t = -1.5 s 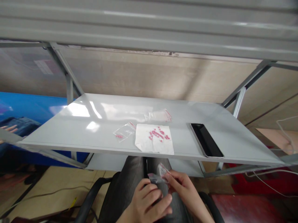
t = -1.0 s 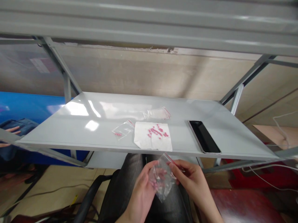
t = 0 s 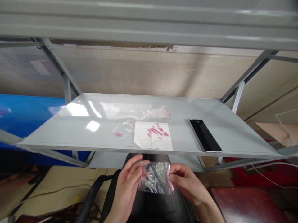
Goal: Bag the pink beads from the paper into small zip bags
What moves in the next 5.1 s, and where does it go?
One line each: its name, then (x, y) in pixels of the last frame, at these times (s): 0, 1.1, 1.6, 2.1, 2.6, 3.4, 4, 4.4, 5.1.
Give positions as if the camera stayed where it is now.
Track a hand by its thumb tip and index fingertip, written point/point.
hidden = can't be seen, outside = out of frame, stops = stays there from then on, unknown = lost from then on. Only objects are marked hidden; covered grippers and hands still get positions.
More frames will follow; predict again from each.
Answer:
small clear zip bag: (156, 178) (154, 176) (154, 180) (150, 179) (149, 184) (147, 179) (136, 126) (140, 124) (143, 125)
left hand: (142, 166)/(140, 156) (148, 180)/(147, 189) (155, 186)/(159, 165) (159, 186)/(159, 172) (156, 203)/(160, 181) (152, 179)/(155, 168) (144, 131)/(145, 124) (144, 131)/(147, 124) (142, 128)/(146, 125)
right hand: (168, 177)/(168, 178) (160, 180)/(163, 186) (162, 179)/(165, 179) (166, 185)/(154, 182) (155, 190)/(148, 195) (158, 181)/(151, 184) (178, 129)/(174, 127) (166, 122)/(162, 121) (164, 124)/(160, 122)

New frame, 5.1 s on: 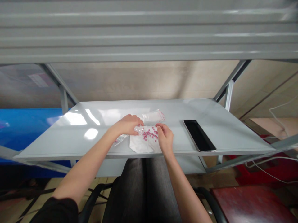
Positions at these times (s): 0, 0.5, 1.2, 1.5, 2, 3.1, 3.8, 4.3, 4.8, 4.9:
small clear zip bag: (139, 129) (141, 147) (150, 174) (149, 170) (147, 171) (152, 178) (155, 116) (154, 115) hidden hidden
small zip bag with pink beads: (119, 140) (119, 140) (119, 140) (119, 140) (119, 140) (119, 140) (117, 139) (116, 145) (123, 151) (139, 155)
left hand: (138, 133)/(142, 129) (147, 150)/(141, 126) (144, 154)/(142, 167) (140, 160)/(140, 172) (143, 169)/(146, 177) (147, 171)/(149, 180) (121, 145)/(120, 137) (114, 156)/(117, 152) (127, 166)/(131, 164) (140, 171)/(147, 170)
right hand: (159, 127)/(155, 126) (149, 155)/(152, 142) (157, 158)/(159, 169) (158, 162)/(159, 176) (149, 170)/(148, 169) (157, 169)/(154, 178) (166, 116)/(165, 118) (163, 112)/(163, 113) (159, 148)/(147, 158) (164, 148)/(150, 156)

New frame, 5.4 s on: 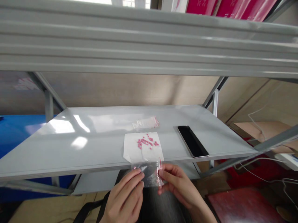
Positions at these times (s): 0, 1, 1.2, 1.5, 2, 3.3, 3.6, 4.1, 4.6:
small zip bag with pink beads: (147, 174) (148, 199) (142, 191) (148, 196) (146, 197) (152, 195) (149, 196) (147, 191) (142, 206)
left hand: (139, 186)/(146, 184) (139, 197)/(137, 208) (149, 196)/(141, 218) (146, 201)/(142, 219) (141, 205)/(142, 214) (154, 211)/(154, 174) (161, 212)/(154, 175) (150, 197)/(156, 184) (149, 205)/(155, 189)
right hand: (158, 171)/(156, 175) (149, 210)/(151, 205) outside/(145, 212) (140, 219)/(151, 210) (146, 211)/(148, 212) (158, 193)/(159, 198) (157, 190)/(163, 197) (158, 195)/(154, 189) (152, 199)/(151, 209)

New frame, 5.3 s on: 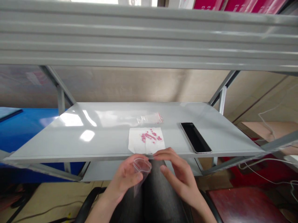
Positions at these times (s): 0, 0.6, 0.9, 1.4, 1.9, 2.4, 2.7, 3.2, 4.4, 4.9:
small zip bag with pink beads: (141, 173) (131, 133) (133, 133) (134, 133) (135, 132) (138, 149) (148, 158) (148, 183) (152, 181) (152, 182)
left hand: (142, 173)/(147, 159) (134, 138)/(137, 130) (136, 139)/(139, 130) (136, 139)/(139, 131) (134, 136)/(139, 131) (145, 154)/(142, 135) (154, 165)/(142, 142) (140, 169)/(137, 180) (146, 169)/(149, 182) (142, 170)/(146, 186)
right hand: (162, 165)/(155, 160) (161, 125)/(155, 125) (159, 125)/(154, 126) (158, 126)/(153, 127) (161, 126)/(156, 125) (168, 133)/(167, 128) (154, 160)/(155, 162) (155, 173)/(160, 179) (154, 180)/(161, 190) (156, 182)/(162, 194)

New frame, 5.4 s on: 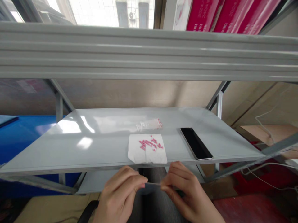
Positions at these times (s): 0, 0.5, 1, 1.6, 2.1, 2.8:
small zip bag with pink beads: (154, 185) (147, 136) (150, 123) hidden hidden hidden
left hand: (136, 178)/(148, 185) (137, 139)/(135, 134) (144, 121)/(141, 118) (148, 120)/(148, 111) (144, 126)/(145, 108) (145, 129)/(139, 110)
right hand: (162, 183)/(162, 190) (157, 134)/(157, 134) (157, 119)/(159, 117) (152, 119)/(156, 112) (151, 115)/(153, 109) (141, 116)/(143, 116)

